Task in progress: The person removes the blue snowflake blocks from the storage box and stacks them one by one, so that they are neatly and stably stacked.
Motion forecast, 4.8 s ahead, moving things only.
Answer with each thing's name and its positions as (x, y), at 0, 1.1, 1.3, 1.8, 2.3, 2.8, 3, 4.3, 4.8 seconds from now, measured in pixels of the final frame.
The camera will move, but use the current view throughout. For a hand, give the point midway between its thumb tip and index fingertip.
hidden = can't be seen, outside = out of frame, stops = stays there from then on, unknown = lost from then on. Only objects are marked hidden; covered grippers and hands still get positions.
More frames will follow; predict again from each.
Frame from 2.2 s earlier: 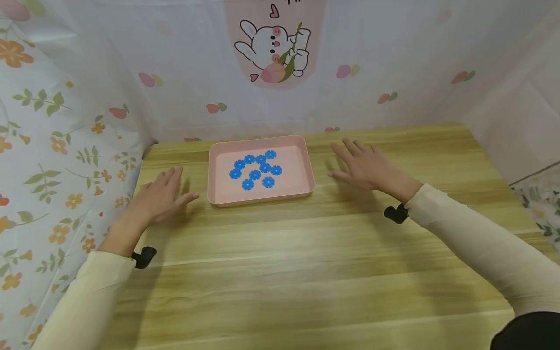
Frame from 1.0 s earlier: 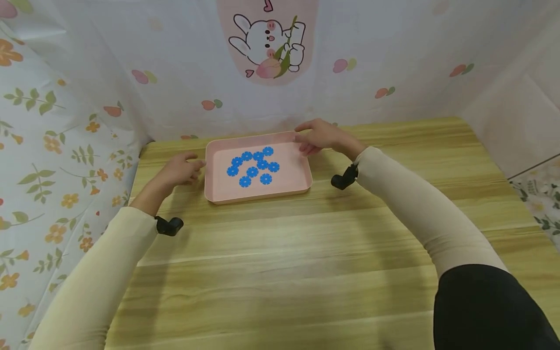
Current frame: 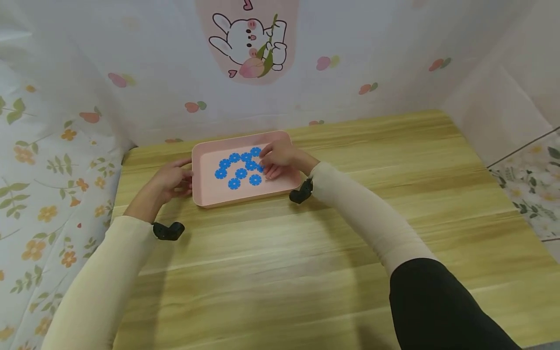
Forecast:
blue snowflake block: (261, 168) (262, 166) (265, 159) (283, 142) (305, 146) (313, 154) stops
right hand: (262, 160) (266, 169) (267, 159) (286, 142) (309, 144) (317, 151) (316, 151) (285, 142) (265, 159)

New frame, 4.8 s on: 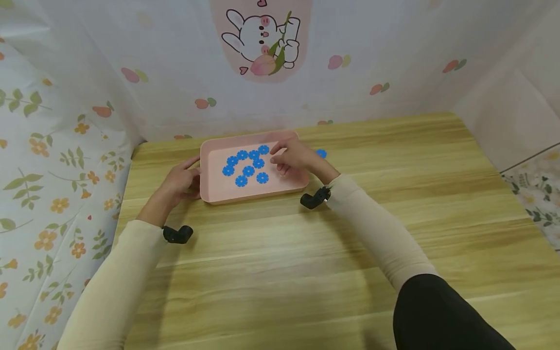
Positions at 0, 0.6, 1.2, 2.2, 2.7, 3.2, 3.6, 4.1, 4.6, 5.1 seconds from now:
blue snowflake block: (263, 178) (263, 178) (263, 178) (268, 178) (277, 158) (305, 144) (319, 149) (321, 152) stops
right hand: (273, 158) (263, 173) (266, 177) (271, 179) (278, 161) (306, 141) (322, 143) (325, 147) (325, 149) (320, 140)

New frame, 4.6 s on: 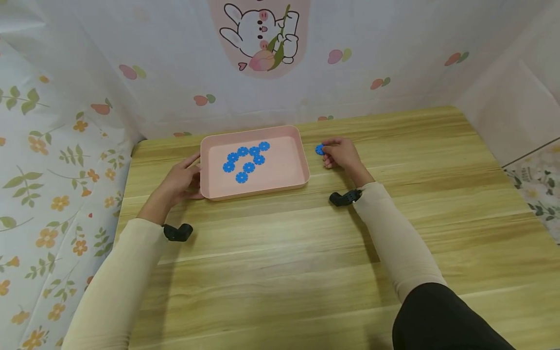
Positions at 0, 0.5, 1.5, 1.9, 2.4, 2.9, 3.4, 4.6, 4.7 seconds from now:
blue snowflake block: (264, 146) (264, 146) (264, 146) (264, 146) (265, 149) (269, 151) (271, 145) (321, 147) (321, 147)
right hand: (325, 145) (320, 137) (271, 138) (265, 145) (266, 149) (272, 155) (272, 143) (326, 141) (326, 143)

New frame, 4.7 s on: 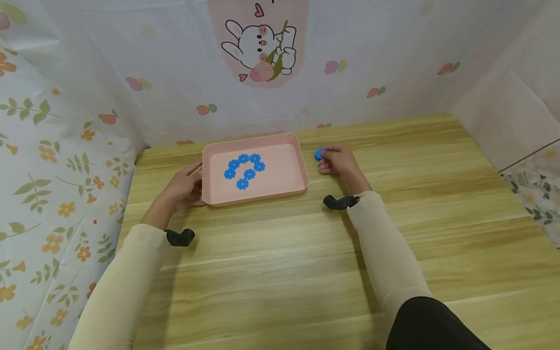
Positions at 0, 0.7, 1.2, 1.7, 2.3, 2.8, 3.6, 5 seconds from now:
blue snowflake block: (259, 166) (259, 166) (259, 166) (259, 166) (259, 166) (259, 166) (263, 167) (301, 146)
right hand: (324, 149) (324, 151) (321, 142) (295, 140) (269, 155) (262, 165) (264, 170) (305, 143)

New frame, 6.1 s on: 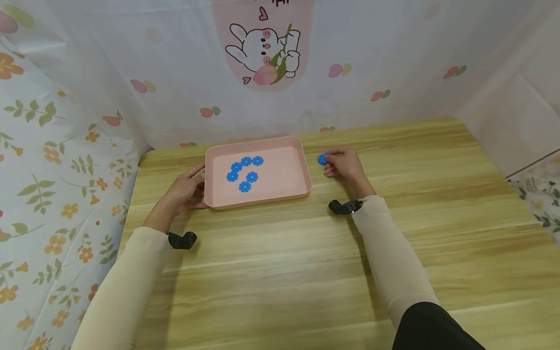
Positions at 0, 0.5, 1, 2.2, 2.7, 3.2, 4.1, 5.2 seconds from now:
blue snowflake block: (252, 177) (252, 177) (252, 177) (252, 177) (252, 177) (252, 177) (255, 174) (300, 147)
right hand: (329, 154) (328, 155) (326, 143) (280, 150) (266, 162) (254, 173) (258, 175) (303, 144)

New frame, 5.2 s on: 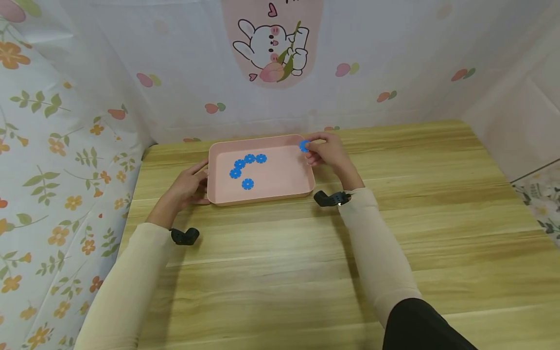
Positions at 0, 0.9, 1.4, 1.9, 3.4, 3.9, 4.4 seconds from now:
blue snowflake block: (304, 146) (326, 156) (326, 158) (326, 158) hidden (326, 158) (326, 158)
right hand: (308, 143) (333, 152) (332, 154) (332, 154) (287, 147) (266, 161) (254, 175)

